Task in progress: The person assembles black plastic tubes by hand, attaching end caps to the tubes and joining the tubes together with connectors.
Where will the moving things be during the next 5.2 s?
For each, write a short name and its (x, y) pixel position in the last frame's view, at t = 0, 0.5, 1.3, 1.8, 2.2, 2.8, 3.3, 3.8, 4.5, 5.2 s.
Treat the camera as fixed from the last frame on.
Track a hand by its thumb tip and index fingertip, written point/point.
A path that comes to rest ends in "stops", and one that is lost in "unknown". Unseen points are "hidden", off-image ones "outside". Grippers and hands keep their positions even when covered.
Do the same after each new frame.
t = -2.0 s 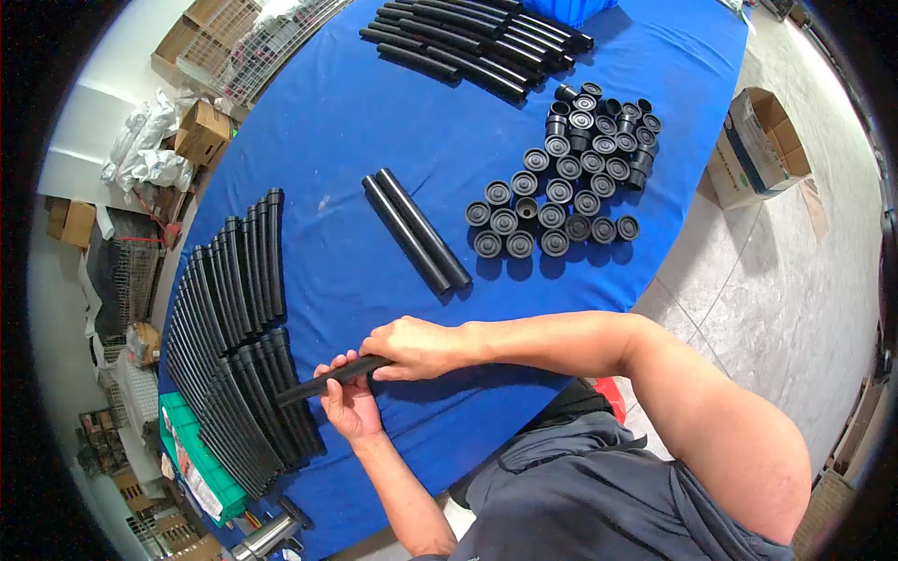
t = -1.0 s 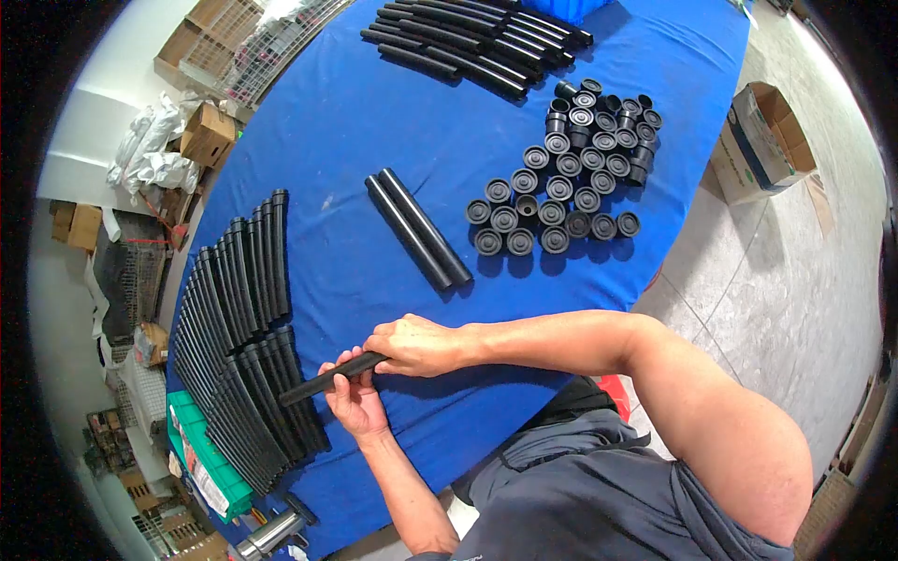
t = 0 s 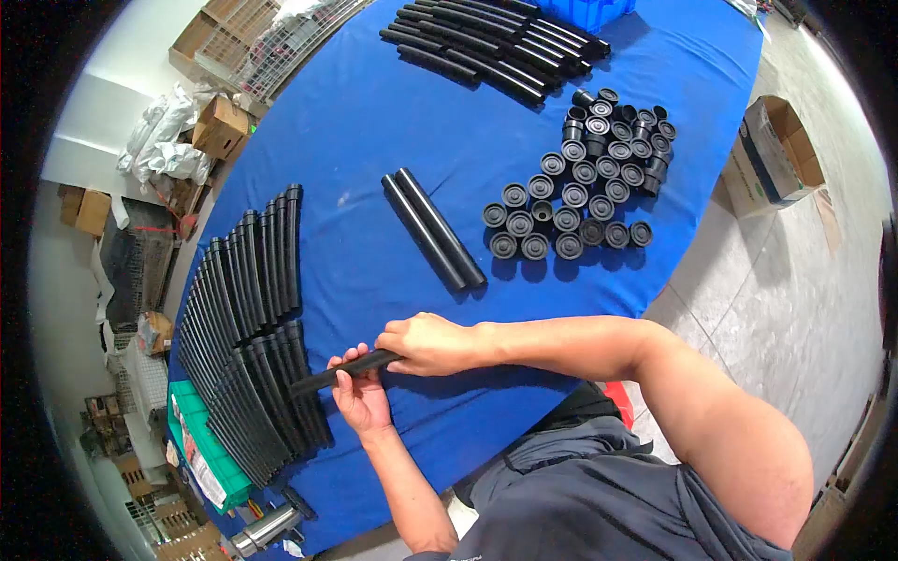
black tube with end cap: (349, 369) (347, 368) (350, 367) (349, 366) (350, 372) (362, 400) (353, 396) (305, 383) stops
left hand: (340, 374)/(337, 359) (336, 373)/(336, 356) (337, 373)/(336, 358) (339, 373)/(338, 357) (340, 377)/(334, 364) (294, 453)/(284, 449) (357, 417)/(338, 403) (289, 388)/(272, 384) (290, 391)/(271, 388) (485, 252)/(487, 219)
right hand: (390, 366)/(396, 349) (393, 370)/(390, 350) (392, 369)/(388, 352) (386, 361)/(381, 343) (388, 368)/(377, 345) (403, 383)/(391, 369) (386, 375)/(360, 331) (391, 369)/(370, 334) (392, 369)/(374, 341) (404, 385)/(400, 379)

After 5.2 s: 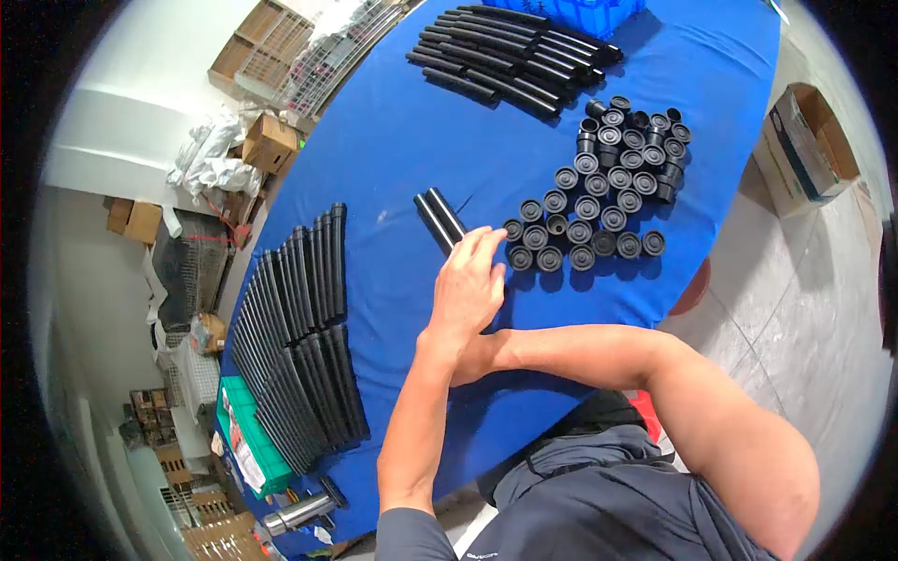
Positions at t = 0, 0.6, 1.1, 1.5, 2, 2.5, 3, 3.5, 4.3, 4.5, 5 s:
black plastic tube: (436, 226) (436, 226) (436, 226) (436, 226) (431, 259) (398, 349) (424, 403) (424, 401) (418, 405) (418, 409) (422, 414)
black round end cap: (512, 230) (498, 228) (395, 279) stops
left hand: (499, 265)/(500, 235) (493, 241)/(493, 209) (400, 283)/(383, 264) (438, 273)/(447, 243) (440, 262)/(415, 235) (406, 382)/(390, 366) (438, 428)/(425, 414) (434, 429)/(425, 411) (426, 419)/(402, 416) (428, 421)/(408, 417) (434, 432)/(422, 424)
right hand: (428, 383)/(425, 379) (427, 379)/(426, 373) (434, 380)/(439, 370) (435, 376)/(435, 367) (435, 377)/(428, 367) (418, 380)/(404, 360) (443, 409)/(413, 410) (441, 409)/(413, 405) (441, 403)/(418, 402) (443, 409)/(411, 408) (440, 412)/(410, 411)

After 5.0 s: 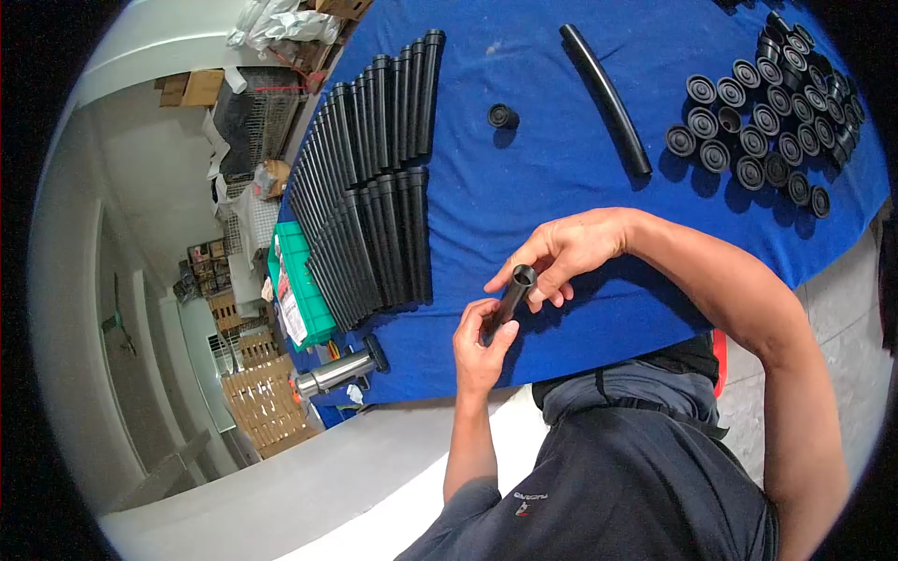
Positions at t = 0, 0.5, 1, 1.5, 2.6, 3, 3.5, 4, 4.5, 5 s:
black plastic tube: (509, 302) (516, 293) (514, 293) (514, 290) (497, 291) (503, 292) (504, 308) (495, 297) (437, 181) (464, 136)
left hand: (513, 322)/(500, 307) (510, 319)/(504, 296) (517, 319)/(500, 303) (519, 314)/(510, 292) (495, 309)/(502, 303) (501, 301)/(480, 291) (514, 326)/(497, 307) (518, 305)/(546, 279) (463, 174)/(477, 165) (486, 132)/(504, 138)
right hand: (536, 306)/(494, 293) (541, 305)/(497, 290) (537, 301)/(500, 289) (533, 302)/(497, 285) (526, 287)/(503, 273) (531, 301)/(490, 289) (531, 311)/(492, 295) (511, 254)/(512, 257) (533, 148)/(530, 145) (535, 141)/(532, 129)

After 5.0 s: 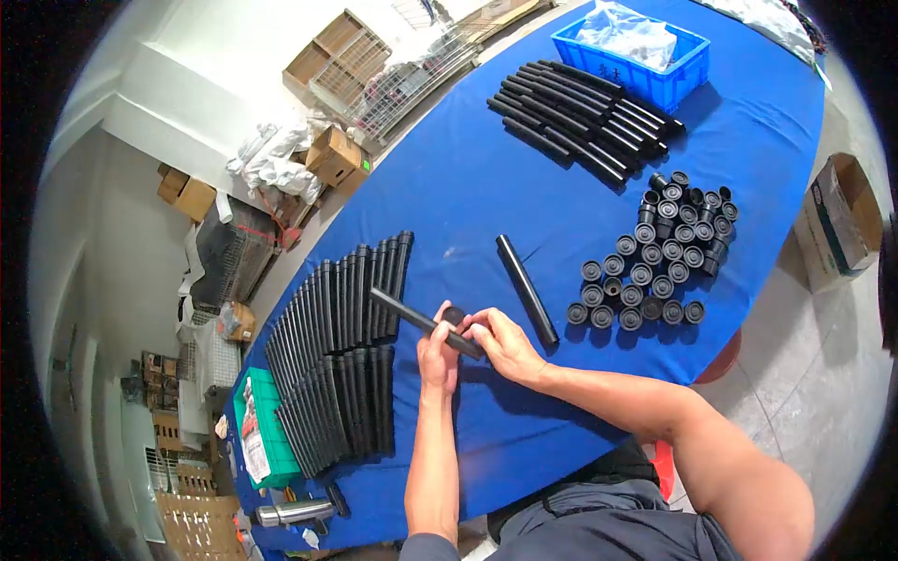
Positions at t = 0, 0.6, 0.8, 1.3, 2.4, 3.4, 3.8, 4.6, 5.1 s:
black plastic tube: (427, 324) (443, 409) (425, 416) (413, 422) (409, 372) (418, 394) (419, 403) stops
black round end cap: (455, 317) (470, 376) (470, 361) (470, 378) (473, 350) (482, 359) (480, 370) (474, 378) (474, 378)
left hand: (442, 322)/(454, 326) (473, 414)/(477, 401) (439, 415)/(453, 401) (431, 415)/(420, 403) (435, 362)/(431, 354) (421, 391)/(417, 381) (422, 403)/(420, 392) stops
right hand: (475, 328)/(474, 319) (466, 397)/(463, 367) (473, 371)/(465, 352) (467, 394)/(457, 378) (465, 364)/(461, 345) (470, 379)/(463, 362) (468, 389)/(463, 374) stops

